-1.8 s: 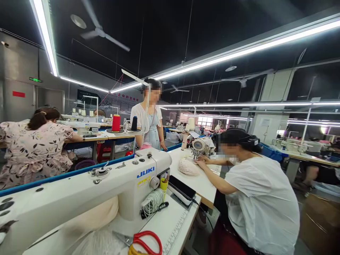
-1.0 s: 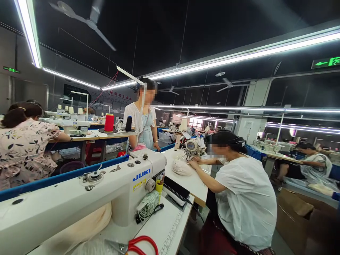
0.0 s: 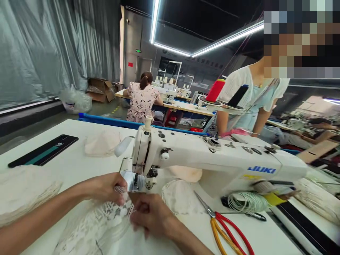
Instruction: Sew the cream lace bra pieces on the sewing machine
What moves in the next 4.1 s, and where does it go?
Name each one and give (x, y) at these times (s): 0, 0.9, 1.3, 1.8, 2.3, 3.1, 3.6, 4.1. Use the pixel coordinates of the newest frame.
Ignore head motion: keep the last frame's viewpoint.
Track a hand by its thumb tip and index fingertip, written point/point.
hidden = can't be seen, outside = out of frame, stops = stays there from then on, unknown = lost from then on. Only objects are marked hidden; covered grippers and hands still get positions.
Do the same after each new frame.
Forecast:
cream lace bra cup: (98, 228) (102, 233) (103, 227) (107, 204) (102, 198) (103, 196) (106, 179) (110, 175)
left hand: (123, 205)/(117, 202) (129, 208)/(125, 201) (128, 207)/(124, 194) (127, 171)/(127, 174) (129, 190)/(135, 194) (131, 194)/(139, 191) unknown
right hand: (131, 216)/(135, 215) (173, 247)/outside unknown

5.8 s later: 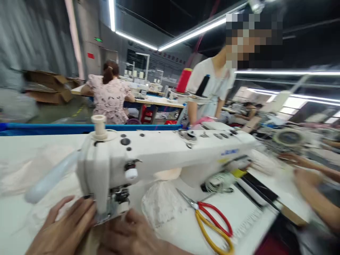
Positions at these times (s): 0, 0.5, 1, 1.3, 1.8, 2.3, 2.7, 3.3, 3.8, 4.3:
cream lace bra cup: (58, 202) (118, 240) outside hidden hidden hidden hidden hidden hidden hidden
right hand: outside/(107, 248) (143, 227)/(154, 227) outside unknown

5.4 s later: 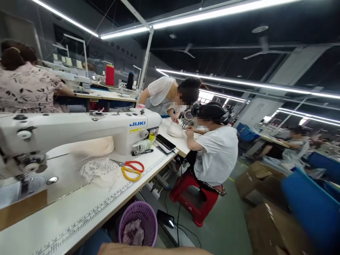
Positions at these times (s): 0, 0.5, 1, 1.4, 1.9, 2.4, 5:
cream lace bra cup: hidden hidden (20, 231) (13, 225) (19, 220) (21, 218) hidden

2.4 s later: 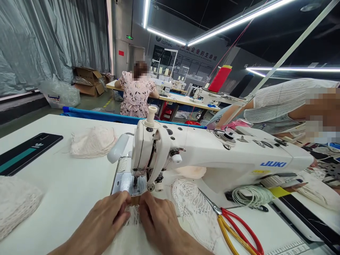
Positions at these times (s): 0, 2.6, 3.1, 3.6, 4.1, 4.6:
cream lace bra cup: (133, 230) hidden hidden (141, 211) (135, 204) (132, 198)

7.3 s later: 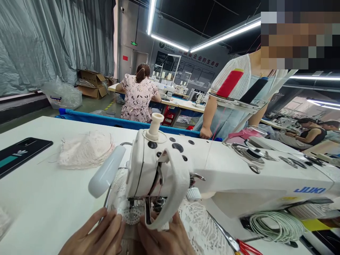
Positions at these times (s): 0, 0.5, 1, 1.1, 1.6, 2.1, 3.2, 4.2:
cream lace bra cup: (125, 202) (123, 200) (124, 198) (125, 196) (101, 222) outside outside (96, 243)
right hand: (144, 239)/(141, 236) (140, 232)/(135, 232) outside/(136, 219) outside/(136, 214) outside/(126, 239) outside outside (131, 242)/(125, 245)

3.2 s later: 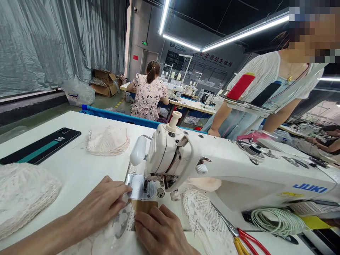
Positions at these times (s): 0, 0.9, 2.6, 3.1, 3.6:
cream lace bra cup: (109, 234) (121, 211) (116, 181) (120, 179) (119, 178)
left hand: (122, 197)/(131, 194) (131, 178)/(130, 183) unknown
right hand: (141, 224)/(139, 226) (147, 214)/(142, 216) (135, 248)/(143, 207) (151, 214)/(145, 210) (146, 235)/(145, 207)

